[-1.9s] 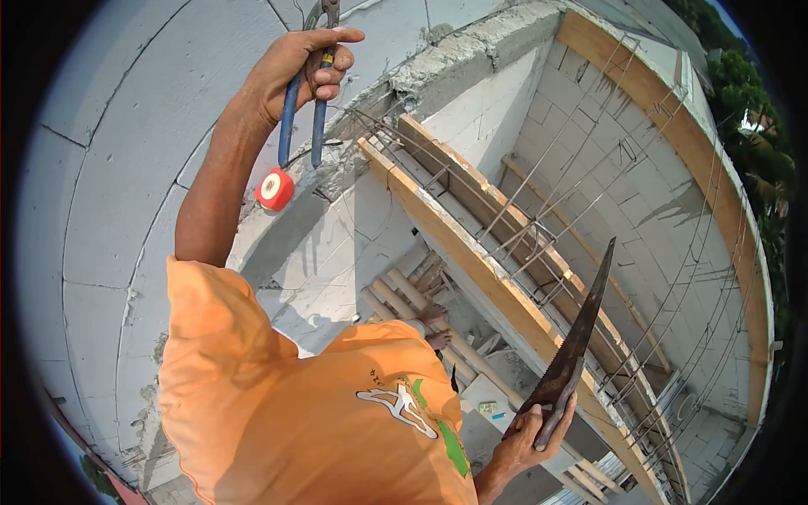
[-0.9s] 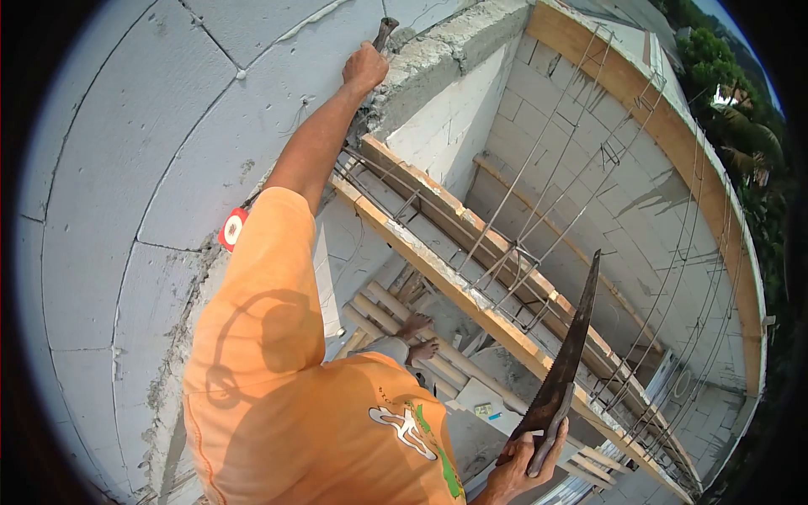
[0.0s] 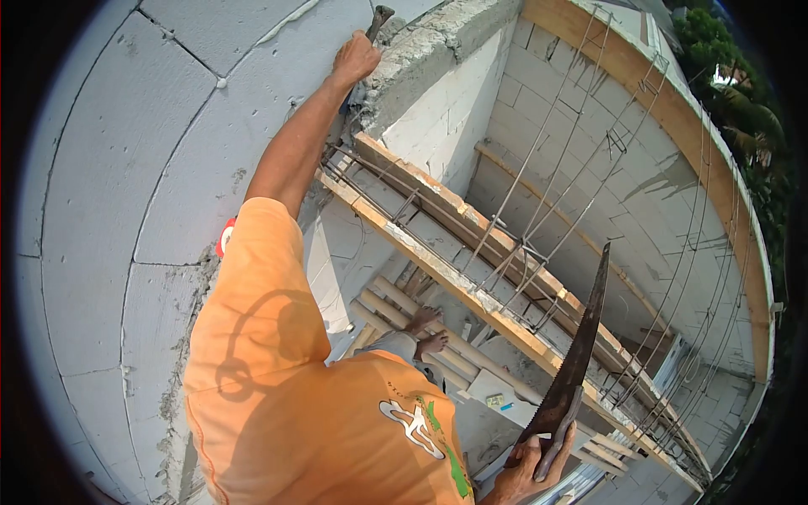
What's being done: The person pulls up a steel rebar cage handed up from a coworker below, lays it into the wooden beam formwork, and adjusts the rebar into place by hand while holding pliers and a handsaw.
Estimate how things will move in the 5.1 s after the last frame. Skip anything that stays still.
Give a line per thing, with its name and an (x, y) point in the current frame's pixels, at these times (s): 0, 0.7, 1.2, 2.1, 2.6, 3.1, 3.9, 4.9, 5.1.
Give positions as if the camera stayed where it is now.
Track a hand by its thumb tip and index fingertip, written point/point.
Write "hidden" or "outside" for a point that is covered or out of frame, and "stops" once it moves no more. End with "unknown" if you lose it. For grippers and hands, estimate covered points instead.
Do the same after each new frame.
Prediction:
blue-handled pliers: (374, 32) (394, 50) (373, 72) stops
dark handsaw: (574, 369) (569, 373) (572, 375) (566, 373) (570, 372) (577, 361) (546, 398) (604, 320) (569, 373)
left hand: (371, 46)/(361, 39) (409, 57)/(386, 47) (583, 298)/(595, 266) (561, 305)/(559, 297) (566, 305)/(564, 300) (572, 299)/(568, 293) stops
right hand: (537, 437)/(575, 418) (534, 436)/(567, 420) (533, 435)/(568, 421) (535, 431)/(567, 416) (524, 439)/(560, 427) (538, 417)/(574, 404) (504, 446)/(540, 437) (588, 350)/(611, 333) (541, 421)/(573, 403)

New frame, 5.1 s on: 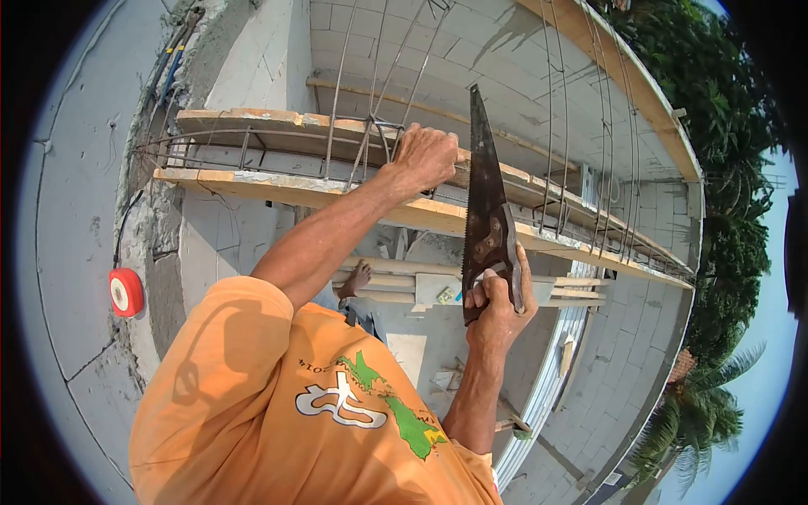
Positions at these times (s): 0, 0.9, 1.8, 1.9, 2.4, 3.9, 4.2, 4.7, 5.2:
dark handsaw: (487, 212) (506, 171) (471, 135) (471, 134) (484, 267) (465, 253) (563, 225) (566, 242) (555, 255)
short rebar cage with stirrups: (401, 69) (401, 69) (401, 69) (401, 69) (401, 69) (401, 69) (401, 69) (401, 69) (420, 65)
left hand: (455, 153)/(444, 149) (452, 151)/(443, 151) (442, 153)/(442, 150) (442, 155)/(442, 152) (448, 153)/(444, 154) (455, 150)/(446, 150) (451, 151)/(447, 147) (447, 30)/(422, 8) (442, 41)/(428, 36)
right hand: (490, 272)/(511, 240) (502, 240)/(529, 210) (472, 184)/(493, 157) (470, 190)/(492, 162) (475, 362)/(512, 326) (463, 330)/(493, 292) (536, 348)/(575, 307) (544, 317)/(573, 293) (537, 319)/(560, 297)

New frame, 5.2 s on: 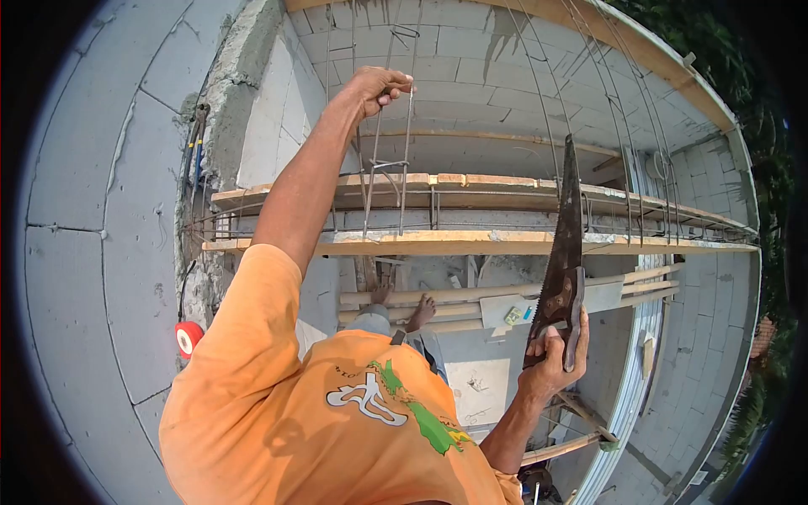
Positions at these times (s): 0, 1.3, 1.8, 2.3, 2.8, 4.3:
dark handsaw: (564, 259) (570, 245) (563, 245) (559, 243) (555, 240) (549, 238)
short rebar cage with stirrups: (396, 107) (445, 112) (443, 109) (443, 107) (441, 106) (443, 94)
left hand: (406, 79)/(396, 77) (439, 79)/(447, 84) (438, 74)/(445, 82) (449, 87)/(450, 94) (456, 93)/(461, 94) (454, 77)/(454, 80)

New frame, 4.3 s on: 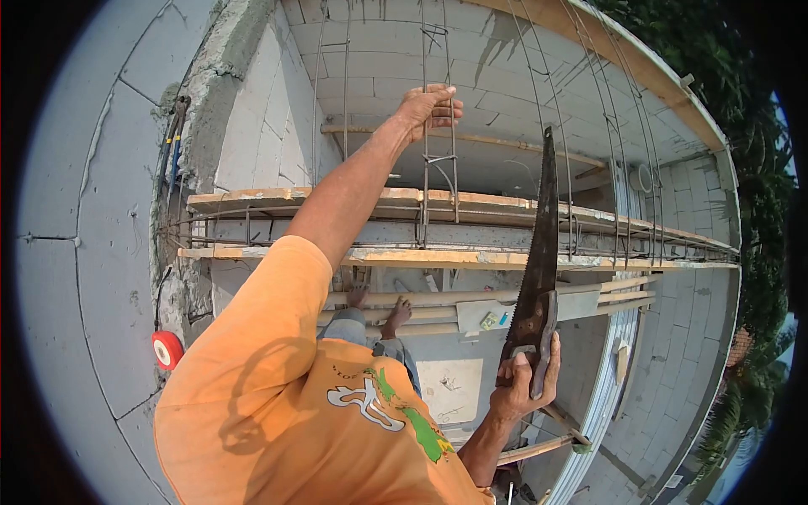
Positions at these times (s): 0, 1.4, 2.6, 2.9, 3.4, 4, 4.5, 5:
dark handsaw: (539, 268) (528, 237) (541, 245) (542, 247) (537, 253) (549, 265) (564, 287) (562, 281)
short rebar cage with stirrups: (438, 104) (437, 96) (237, 133) stops
long ladder-shaped rebar cage: (331, 82) (331, 82) (331, 82) (331, 82) (328, 85) (390, 83) (449, 94) (435, 78)
left hand: (452, 87)/(451, 88) (446, 103)/(456, 102) (241, 151)/(244, 138) (246, 137)/(214, 114) (339, 83)/(340, 87) (400, 77)/(398, 48) (462, 107)/(464, 81) (452, 103)/(453, 81)
right hand: (523, 356)/(554, 331) (524, 331)/(553, 297) (529, 330)/(557, 301) (530, 333)/(557, 303) (529, 332)/(557, 303) (536, 341)/(564, 315) (544, 359)/(572, 336) (542, 355)/(567, 330)

